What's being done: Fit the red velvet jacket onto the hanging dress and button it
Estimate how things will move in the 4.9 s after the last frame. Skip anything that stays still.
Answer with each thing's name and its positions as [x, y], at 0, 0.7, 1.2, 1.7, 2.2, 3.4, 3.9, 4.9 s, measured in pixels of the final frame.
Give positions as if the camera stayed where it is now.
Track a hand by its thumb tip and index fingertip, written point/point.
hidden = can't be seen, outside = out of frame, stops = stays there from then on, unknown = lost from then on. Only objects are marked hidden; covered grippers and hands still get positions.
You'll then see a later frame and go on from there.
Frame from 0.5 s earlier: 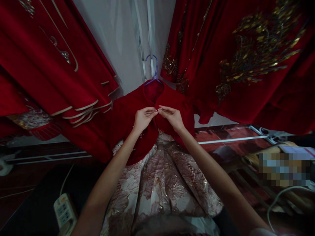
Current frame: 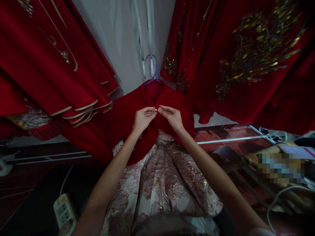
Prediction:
left hand: [158, 113]/[156, 109] [156, 112]/[157, 110] [156, 112]/[158, 110] [156, 116]/[160, 117] [149, 128]/[146, 125] [141, 127]/[137, 123] [140, 127]/[136, 123] [140, 126]/[139, 124]
right hand: [159, 110]/[159, 106] [158, 111]/[158, 106] [157, 110]/[160, 106] [169, 125]/[171, 126] [167, 124]/[165, 122] [143, 124]/[145, 121] [144, 125]/[145, 122] [143, 123]/[143, 119]

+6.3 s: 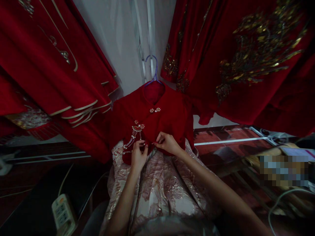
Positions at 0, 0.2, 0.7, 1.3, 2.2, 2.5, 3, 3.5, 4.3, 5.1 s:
left hand: [147, 146]/[145, 142] [148, 146]/[144, 142] [151, 146]/[149, 143] [147, 146]/[145, 141] [150, 145]/[149, 146] [145, 137]/[144, 136] [138, 127]/[140, 125] [140, 126]/[140, 125] [158, 111]/[158, 109] [157, 112]/[157, 108]
right hand: [155, 144]/[157, 142] [154, 145]/[156, 139] [153, 142]/[153, 138] [159, 134]/[158, 131] [152, 144]/[153, 140] [153, 146]/[153, 142] [156, 146]/[156, 145] [154, 147]/[155, 146] [164, 151]/[162, 148] [163, 148]/[160, 146]

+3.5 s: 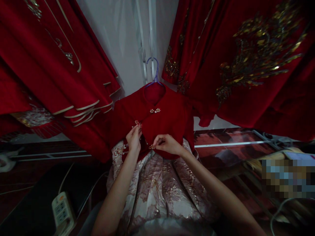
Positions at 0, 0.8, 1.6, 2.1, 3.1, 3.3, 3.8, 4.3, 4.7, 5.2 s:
red velvet jacket: [153, 120] [155, 122] [155, 122] [155, 122] [154, 123] [154, 122] [156, 114] [155, 137] [153, 144] [153, 144]
pink brocade dress: [158, 180] [158, 180] [158, 180] [158, 180] [158, 180] [158, 180] [158, 180] [162, 168] [162, 170] [161, 174]
left hand: [140, 126]/[140, 125] [159, 112]/[159, 110] [157, 113]/[158, 109] [158, 112]/[160, 110] [149, 107]/[144, 94] [137, 107]/[130, 91] [117, 105]/[115, 101] [119, 128]/[122, 119] [126, 101]/[127, 100] [133, 121]/[134, 123]
right hand: [154, 147]/[155, 146] [163, 152]/[162, 149] [162, 149]/[160, 147] [161, 149]/[159, 147] [156, 109]/[155, 102] [150, 115]/[162, 106] [178, 98]/[186, 97] [194, 95]/[191, 106] [194, 98]/[192, 98] [186, 124]/[185, 125]

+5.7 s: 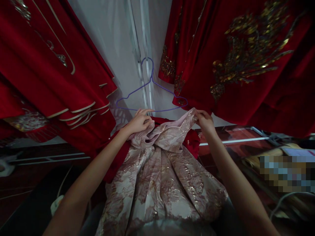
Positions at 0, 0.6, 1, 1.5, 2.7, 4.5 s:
red velvet jacket: [150, 144] [150, 144] [150, 144] [150, 144] [150, 144] [135, 124]
left hand: [151, 122]/[152, 124] [151, 124]/[151, 126] [150, 124]/[150, 126] [158, 124]/[159, 126] [126, 99]/[127, 98] [133, 100]/[130, 105]
right hand: [195, 111]/[196, 112] [199, 111]/[199, 112] [199, 110]/[200, 110] [182, 96]/[182, 98] [182, 97]/[184, 101] [160, 102]/[166, 99]

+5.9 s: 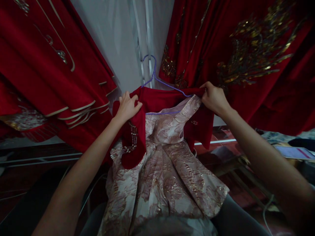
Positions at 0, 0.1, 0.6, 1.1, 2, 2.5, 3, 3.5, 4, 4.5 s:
left hand: [139, 103]/[138, 103] [140, 103]/[138, 103] [142, 103]/[140, 104] [139, 104]/[138, 106] [135, 109]/[129, 104] [156, 113]/[156, 108] [155, 116]/[154, 114] [158, 116]/[159, 114] [161, 116]/[161, 115] [163, 112]/[163, 113]
right hand: [205, 93]/[199, 89] [200, 96]/[198, 92] [206, 108]/[202, 96] [181, 103]/[188, 94] [188, 96]/[193, 96] [158, 104]/[159, 109] [160, 115]/[160, 111] [162, 112]/[161, 108] [162, 114]/[161, 108] [163, 114]/[162, 104]

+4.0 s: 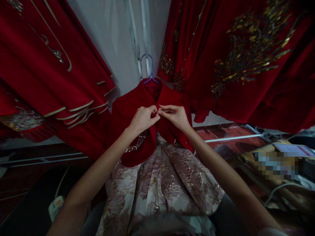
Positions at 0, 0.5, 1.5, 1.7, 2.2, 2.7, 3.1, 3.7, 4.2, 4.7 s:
left hand: [159, 115]/[159, 115] [161, 111]/[160, 112] [152, 133]/[153, 131] [153, 131]/[152, 130] [146, 127]/[144, 123] [147, 126]/[145, 123] [146, 126]/[145, 122] [144, 125]/[143, 123] [141, 138]/[146, 134] [147, 141]/[148, 138]
right hand: [160, 113]/[159, 107] [161, 113]/[159, 103] [154, 137]/[157, 129] [155, 135]/[160, 130] [156, 133]/[153, 129] [149, 123]/[148, 121] [150, 124]/[149, 121] [147, 121]/[147, 119] [159, 132]/[158, 133] [157, 138]/[158, 136]

